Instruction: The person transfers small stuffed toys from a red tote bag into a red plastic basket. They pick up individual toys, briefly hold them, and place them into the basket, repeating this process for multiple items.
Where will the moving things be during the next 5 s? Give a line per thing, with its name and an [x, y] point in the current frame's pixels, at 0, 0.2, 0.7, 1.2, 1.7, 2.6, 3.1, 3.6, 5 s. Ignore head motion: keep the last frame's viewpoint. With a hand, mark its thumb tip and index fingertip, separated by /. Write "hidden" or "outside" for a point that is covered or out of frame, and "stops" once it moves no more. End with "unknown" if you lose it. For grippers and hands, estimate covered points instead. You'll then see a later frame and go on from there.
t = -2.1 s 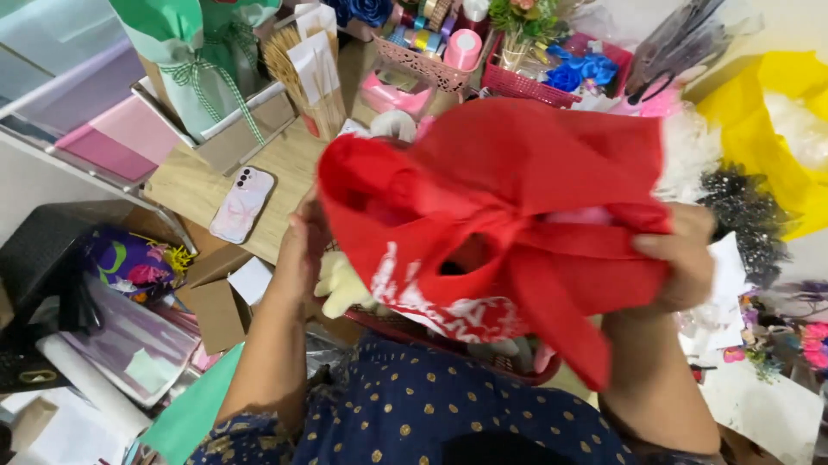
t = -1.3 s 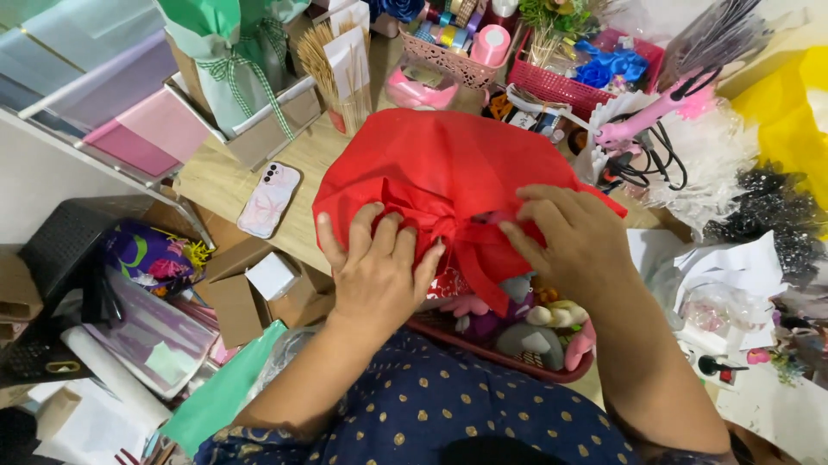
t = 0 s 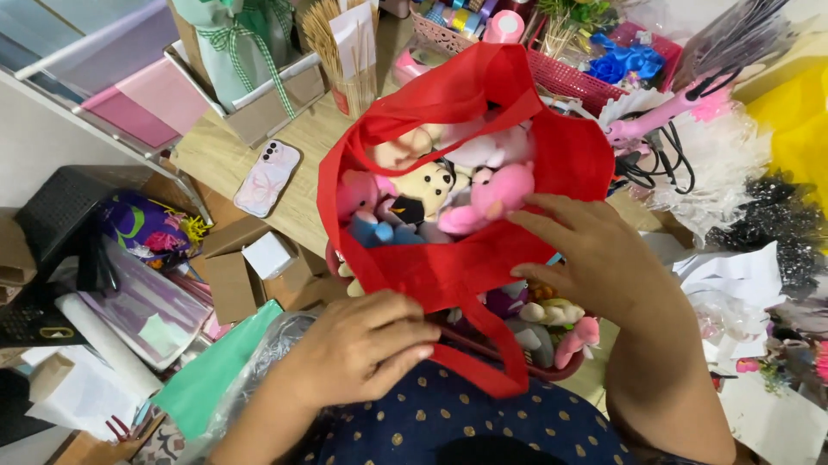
red tote bag: [459, 187] [461, 180] [455, 170] [445, 173] [444, 181] [439, 175] [297, 172] [171, 172] [278, 144]
pink plush with tan belly: [492, 196] [492, 196] [480, 194] [571, 145] [670, 129] [453, 190] [390, 168] hidden [341, 141]
left hand: [431, 359]/[416, 354] [443, 315]/[446, 270] [447, 301]/[442, 303] [432, 294]/[438, 315] [419, 310]/[434, 325] [360, 161]/[371, 148] [124, 158]/[116, 142] [8, 229]/outside [235, 229]/[176, 237]
right hand: [514, 269]/[511, 212] [493, 246]/[494, 186] [482, 210]/[485, 150] [574, 169]/[614, 113] [633, 159]/[762, 159] [526, 246]/[536, 218] [531, 229]/[530, 215] [622, 268]/[629, 257] [510, 226]/[525, 207]

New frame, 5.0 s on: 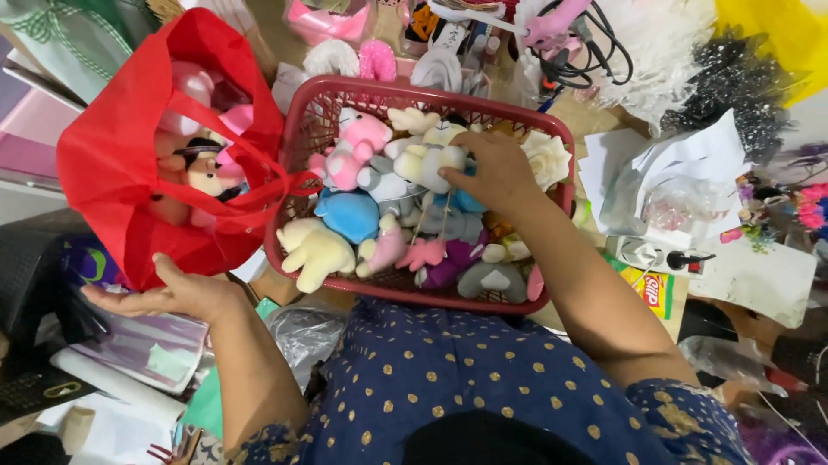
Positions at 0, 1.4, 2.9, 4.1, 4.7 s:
cream bear with graduation cap: [436, 158] outside [620, 167] [620, 163] [695, 227]
white artificial rose: [546, 158] [555, 153] outside hidden hidden
left hand: [156, 259]/[92, 288] [532, 177]/[551, 140] outside unknown
right hand: [446, 174]/[458, 149] [795, 249]/outside [604, 166]/[681, 140] [602, 177]/[688, 145] [666, 232]/[770, 217]

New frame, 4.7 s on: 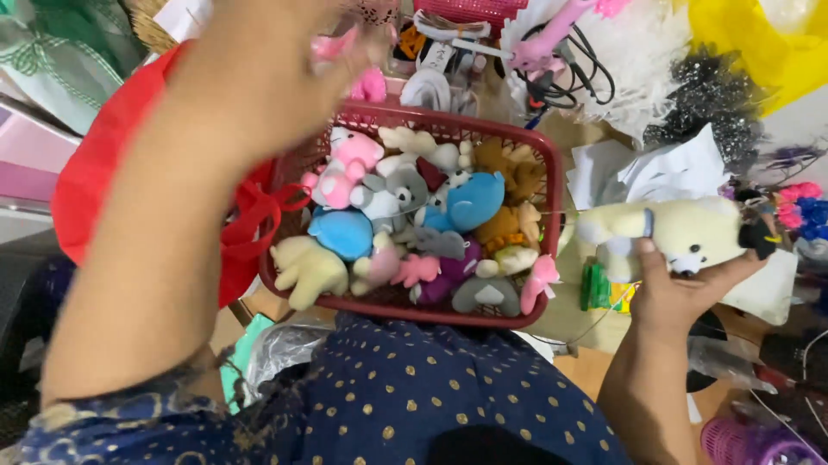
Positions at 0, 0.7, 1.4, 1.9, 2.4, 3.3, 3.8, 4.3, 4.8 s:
cream bear with graduation cap: [673, 236] [568, 175] [574, 165] [569, 142] stops
blue and white teddy bear: [466, 201] [486, 193] [513, 165] [504, 180] [507, 178] [506, 180] [500, 192] stops
small grey plush rabbit: [436, 242] hidden hidden hidden hidden hidden [402, 233] [493, 269] [489, 271]
orange artificial flower: hidden hidden hidden [516, 232] [507, 239] [534, 234] [543, 228] stops
left hand: [356, 18]/[344, 12] [493, 219]/[480, 169] [523, 197]/[505, 160] [498, 213]/[508, 180] [501, 211]/[520, 175] [495, 223]/[521, 200] [426, 259]/[416, 235] [476, 299]/[484, 256] [404, 223]/[398, 225]
right hand: [647, 240]/[744, 225] [556, 175]/[639, 148] [550, 168]/[608, 148] [532, 258]/[548, 226] [516, 258]/[521, 234] [546, 251]/[556, 250] [503, 280]/[509, 253] [521, 260]/[540, 229] [510, 268]/[513, 254]

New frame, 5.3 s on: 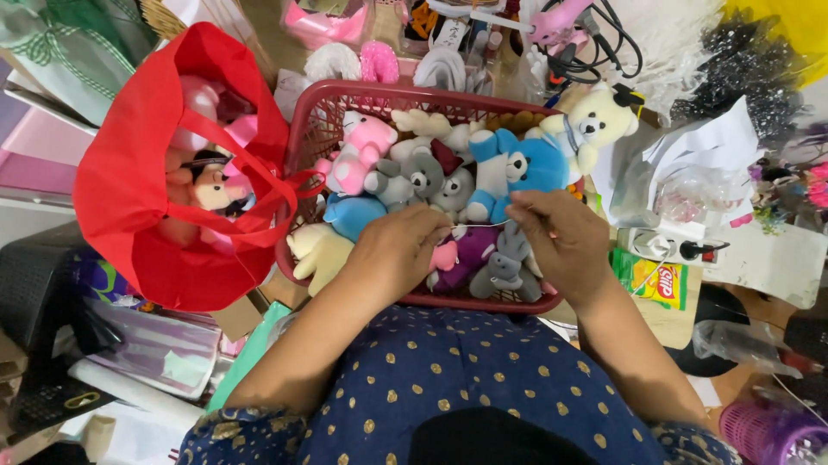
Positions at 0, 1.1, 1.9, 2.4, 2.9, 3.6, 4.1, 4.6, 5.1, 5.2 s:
pink teddy bear with white belly: [358, 152] [353, 148] [490, 106] [527, 158] [550, 166] [582, 154] [338, 129] [348, 140] [349, 133] [349, 133]
round blue plush: [353, 214] [353, 214] [353, 214] [353, 214] [353, 214] [353, 214] [353, 214] [353, 214] [370, 223] [373, 217]
left hand: [446, 234]/[450, 230] [388, 186]/[377, 164] [368, 169]/[370, 162] [359, 185]/[362, 153] [364, 176]/[378, 147] [451, 203]/[455, 178] [465, 207]/[451, 152] [455, 191]/[443, 159] [372, 251]/[372, 206] [372, 239]/[373, 200]
right hand: [507, 213]/[506, 203] [552, 198]/[563, 163] [483, 134]/[533, 72] [523, 190]/[585, 126] [546, 195]/[618, 135] [590, 173]/[670, 129] [352, 142]/[352, 76] [379, 147]/[364, 120] [394, 236]/[389, 216] [397, 247]/[381, 212]

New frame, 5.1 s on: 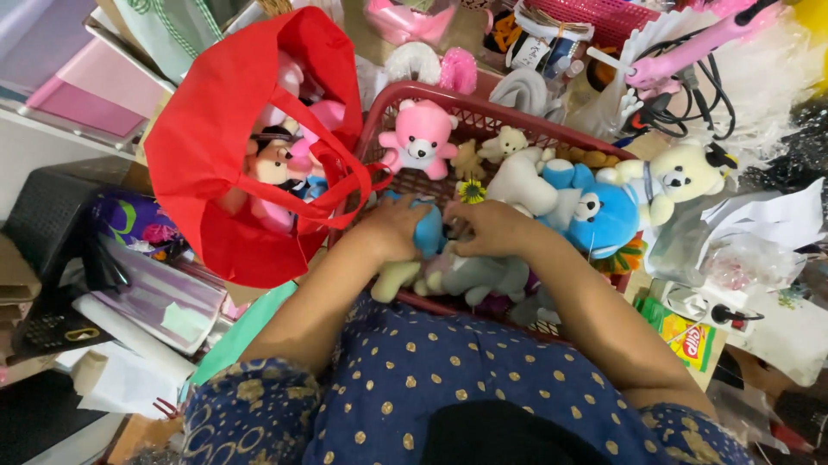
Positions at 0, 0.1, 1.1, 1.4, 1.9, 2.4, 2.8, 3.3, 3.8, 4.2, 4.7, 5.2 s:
blue and white teddy bear: [589, 209] [589, 209] [589, 209] [589, 209] [589, 209] [589, 209] [589, 209] [619, 220] [631, 237] [703, 211] [442, 185] [383, 239]
round blue plush: [426, 227] [431, 221] [418, 184] stops
pale yellow teddy bear: [395, 276] [395, 276] [416, 246] [500, 151] [524, 164] [591, 156] [672, 140] [537, 140] stops
small brown teddy bear: hidden hidden hidden [411, 227] [438, 230] [485, 236] [563, 213] [570, 201] [552, 223] stops
left hand: [421, 255]/[427, 208] [424, 243]/[430, 203] [410, 243]/[405, 217] [391, 225]/[384, 216] [403, 224]/[402, 206] [463, 280]/[451, 248] [532, 246]/[523, 211] [560, 208]/[563, 161] [550, 196]/[547, 158] [483, 209]/[483, 208] [483, 275]/[450, 226] [496, 309]/[480, 259]
right hand: [453, 247]/[448, 224] [455, 259]/[442, 219] [411, 249]/[411, 207] [489, 173]/[510, 155] [512, 184]/[533, 151] [577, 178]/[596, 137] [659, 165]/[751, 124] [583, 240]/[636, 220] [648, 248]/[697, 235] [717, 272]/[792, 226] [500, 225]/[550, 195] [406, 242]/[388, 217]

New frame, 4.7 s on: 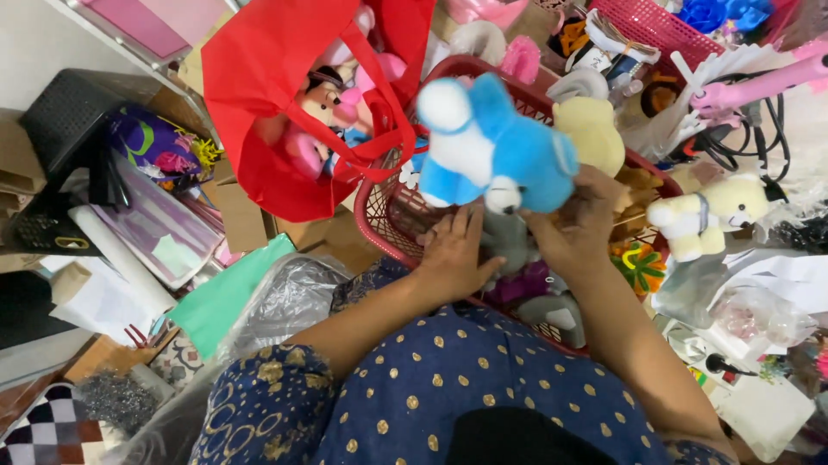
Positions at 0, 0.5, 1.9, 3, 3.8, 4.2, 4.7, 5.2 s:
blue and white teddy bear: [494, 149] [410, 201] stops
pale yellow teddy bear: [589, 133] [589, 133] [589, 133] [663, 204] [558, 180] stops
grey and white teddy bear: [507, 239] hidden [527, 275] [515, 278] [515, 278] [537, 217] [525, 225] [525, 225]
white teddy bear: [554, 181] [554, 181] [554, 181] [572, 193] [606, 161] [712, 163] [779, 222] [751, 237]
left hand: [501, 259]/[477, 205] [502, 297]/[497, 246] [501, 202]/[523, 184] [546, 211]/[550, 158] [575, 183]/[580, 106] [554, 231]/[543, 165] [558, 138]/[518, 123] [560, 162]/[512, 143]
right hand: [536, 207]/[597, 184] [431, 210]/[420, 180] [507, 248]/[515, 251] [670, 229]/[737, 183] [642, 209]/[619, 163] [706, 212]/[749, 170] [767, 273]/outside [746, 281]/[790, 246]

